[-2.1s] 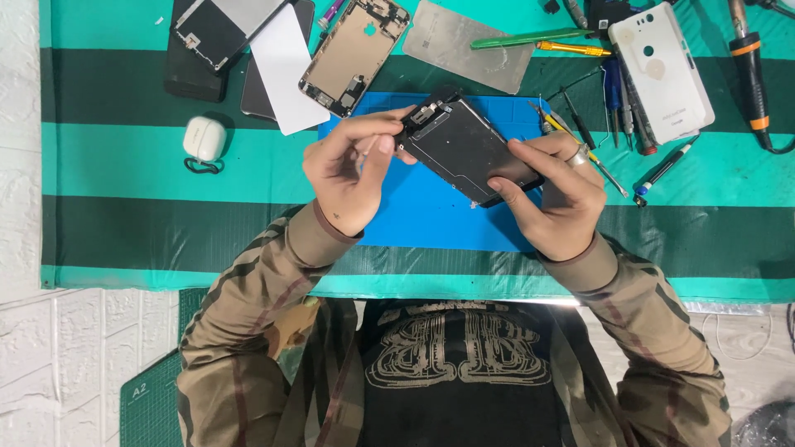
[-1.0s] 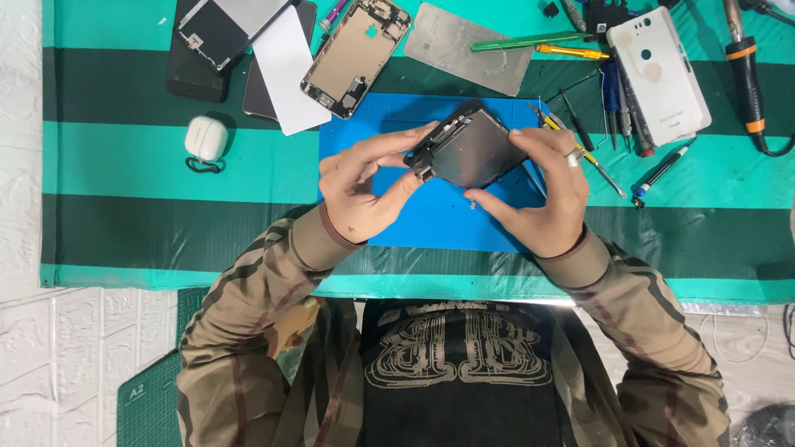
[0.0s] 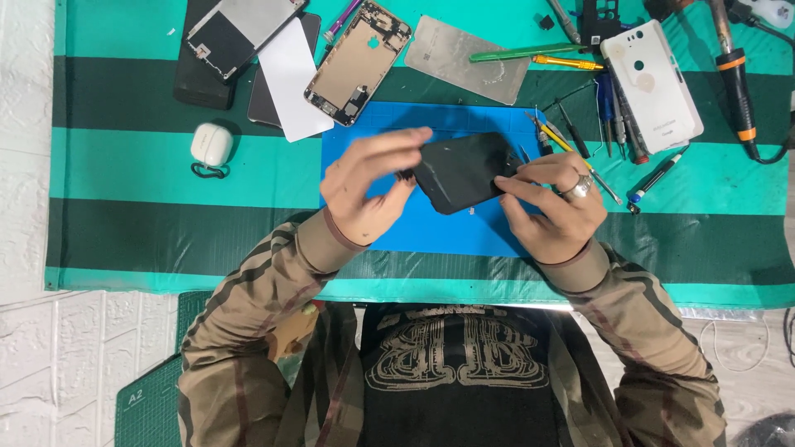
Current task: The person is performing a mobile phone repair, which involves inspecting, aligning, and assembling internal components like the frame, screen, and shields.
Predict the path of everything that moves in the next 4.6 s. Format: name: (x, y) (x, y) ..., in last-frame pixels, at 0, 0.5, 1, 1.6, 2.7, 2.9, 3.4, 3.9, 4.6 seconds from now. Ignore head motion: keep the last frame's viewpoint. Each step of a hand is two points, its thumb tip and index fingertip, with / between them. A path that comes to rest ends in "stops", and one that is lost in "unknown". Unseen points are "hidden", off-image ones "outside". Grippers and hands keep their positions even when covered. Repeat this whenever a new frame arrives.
cracked black phone screen with metal backing: (465, 171) (503, 161) (504, 154) (499, 144) (481, 136) (392, 78) (269, 55) (315, 59) (329, 69)
left hand: (418, 157)/(428, 157) (460, 215)/(430, 121) (457, 203)/(405, 123) (449, 174)/(408, 115) (417, 194)/(445, 140) (368, 136)/(411, 100) (262, 99)/(302, 39) (303, 103)/(341, 76) (294, 121)/(373, 66)
right hand: (505, 184)/(499, 184) (519, 187)/(510, 198) (518, 174)/(610, 136) (530, 172)/(627, 144) (529, 183)/(606, 121) (570, 286)/(566, 295) (551, 444)/(557, 443) (511, 219)/(510, 222) (479, 171)/(482, 171)

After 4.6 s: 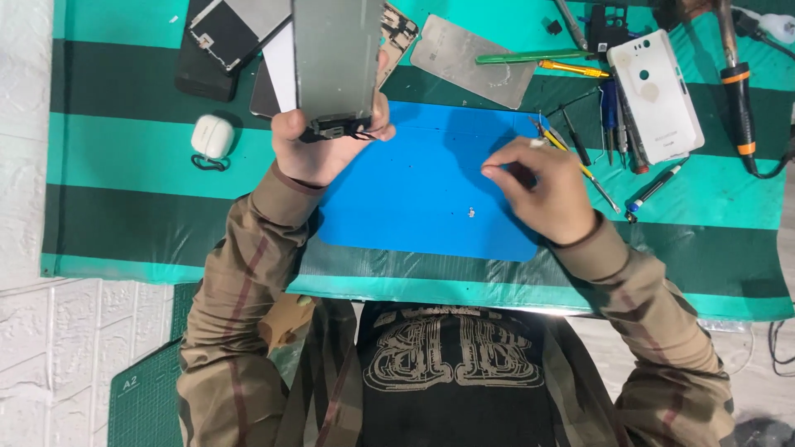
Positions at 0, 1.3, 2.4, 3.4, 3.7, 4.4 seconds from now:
cracked black phone screen with metal backing: (337, 60) (409, 67) (454, 106) (301, 36) (304, 21) (297, 21)
left hand: (300, 113)/(382, 58) (358, 123)/(418, 110) (437, 149)/(421, 82) (332, 58)/(270, 33) (332, 66)/(269, 30) (323, 68)/(257, 20)
right hand: (485, 169)/(488, 169) (499, 175)/(507, 164) (485, 185)/(482, 180) (482, 185)/(482, 181) (485, 180)/(480, 178) (681, 88)/(695, 113)

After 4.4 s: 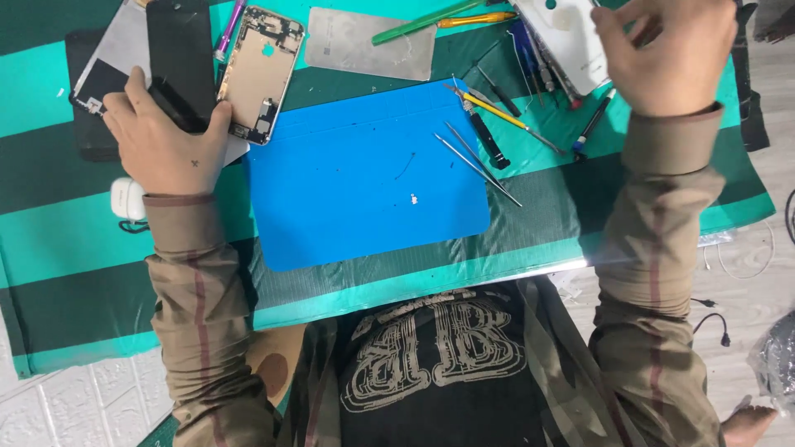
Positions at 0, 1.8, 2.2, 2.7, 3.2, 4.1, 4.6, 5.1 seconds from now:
small black component: (580, 156) (580, 156) (580, 156) (581, 174) (442, 149) (430, 160) stops
right hand: (593, 14)/(614, 37) (588, 81)/(637, 48) (582, 185)/(590, 158) (580, 178)/(587, 172) (449, 153)/(440, 136) (439, 167)/(445, 148) (446, 174)/(464, 161) (433, 170)/(464, 126)

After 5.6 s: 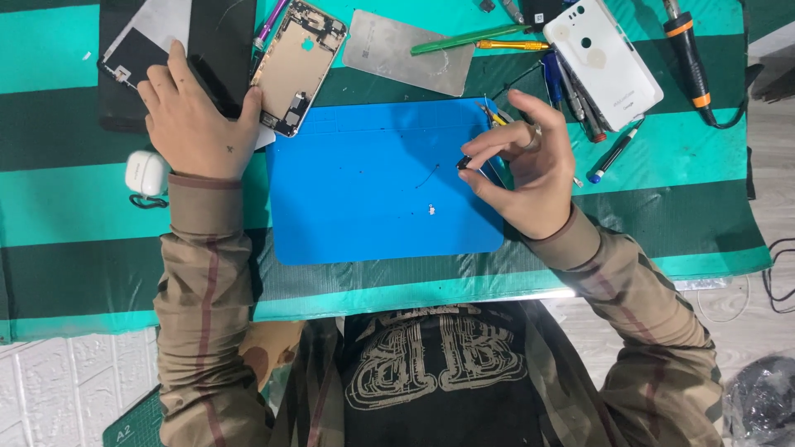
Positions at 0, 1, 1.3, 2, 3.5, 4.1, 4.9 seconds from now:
cracked black phone screen with metal backing: (221, 50) (187, 43) stops
small black component: (463, 163) (443, 179) (437, 183) (435, 196) (428, 195) hidden hidden
phone body with grey and black face: (149, 36) (149, 36) (167, 56) (122, 42) (460, 118) (449, 172) (444, 179)
left hand: (256, 88)/(174, 44) (161, 71)/(66, 22) (181, 89)/(121, 42) (94, 70)/(59, 45) (411, 201)/(398, 104) (436, 230)/(434, 140) (430, 234)/(440, 156)
right hand: (460, 172)/(512, 96) (447, 181)/(453, 143) (445, 185)/(449, 151) (440, 196)/(439, 181) (480, 179)/(520, 83) (442, 219)/(474, 109) (431, 230)/(460, 121)

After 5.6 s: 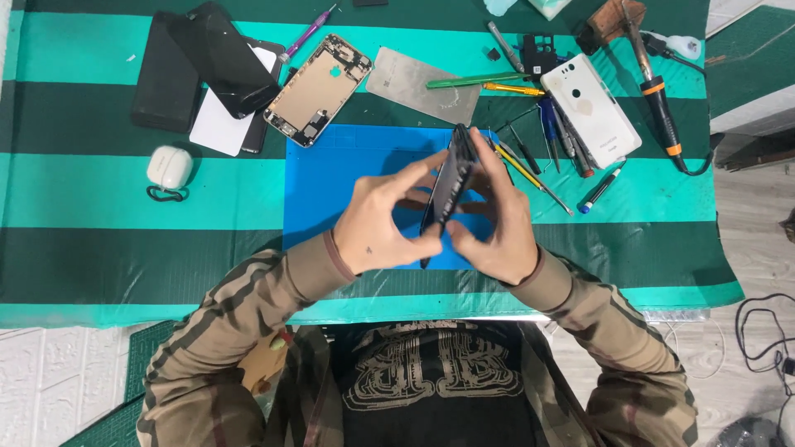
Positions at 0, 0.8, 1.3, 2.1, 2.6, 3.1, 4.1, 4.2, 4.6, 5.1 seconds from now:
phone body with grey and black face: (448, 189) (451, 161) (450, 162) (455, 166) (460, 169) (441, 199) (447, 224) stops
left hand: (435, 226)/(454, 153) (448, 223)/(445, 134) (443, 225)/(441, 139) (448, 220)/(442, 140) (447, 222)/(436, 126) (457, 231)/(445, 145) (459, 255)/(460, 191) (463, 256)/(462, 192) (479, 258)/(460, 189) (474, 245)/(452, 179)
right hand: (450, 223)/(475, 131) (434, 236)/(463, 132) (434, 237)/(459, 137) (449, 220)/(457, 133) (458, 229)/(462, 147) (446, 247)/(456, 158) (460, 252)/(443, 217) (461, 252)/(441, 217) (467, 246)/(446, 214) (465, 237)/(441, 199)

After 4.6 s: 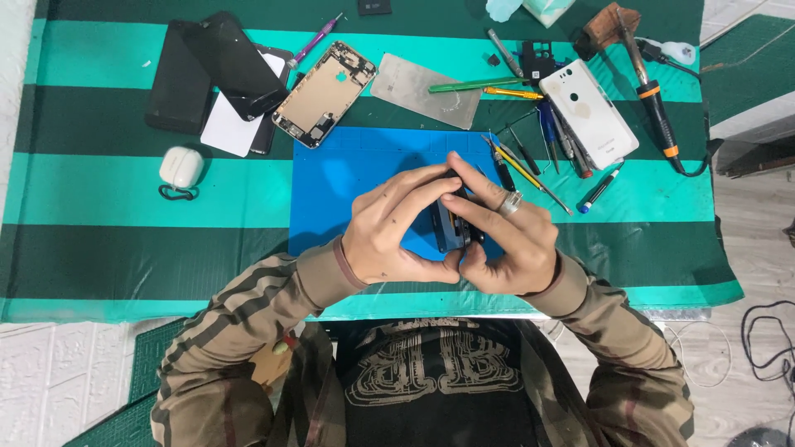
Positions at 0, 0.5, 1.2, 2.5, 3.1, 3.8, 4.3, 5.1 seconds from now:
phone body with grey and black face: (450, 220) (447, 215) (442, 203) (464, 207) (456, 214) (430, 212) (411, 181) (373, 153)
black phone back cover: hidden hidden hidden (477, 211) (465, 226) (458, 217) (466, 199) (579, 97)
left hand: (479, 250)/(460, 183) (474, 238)/(453, 174) (462, 232)/(476, 210) (470, 245)/(476, 221) (458, 273)/(467, 243) (452, 258)/(438, 244) (432, 216)/(428, 181) (327, 100)/(391, 116)
right hand: (467, 239)/(447, 209) (465, 231)/(443, 195) (462, 227)/(456, 220) (453, 238)/(461, 210) (447, 257)/(451, 241) (469, 241)/(456, 241) (473, 222)/(455, 189) (598, 110)/(646, 76)

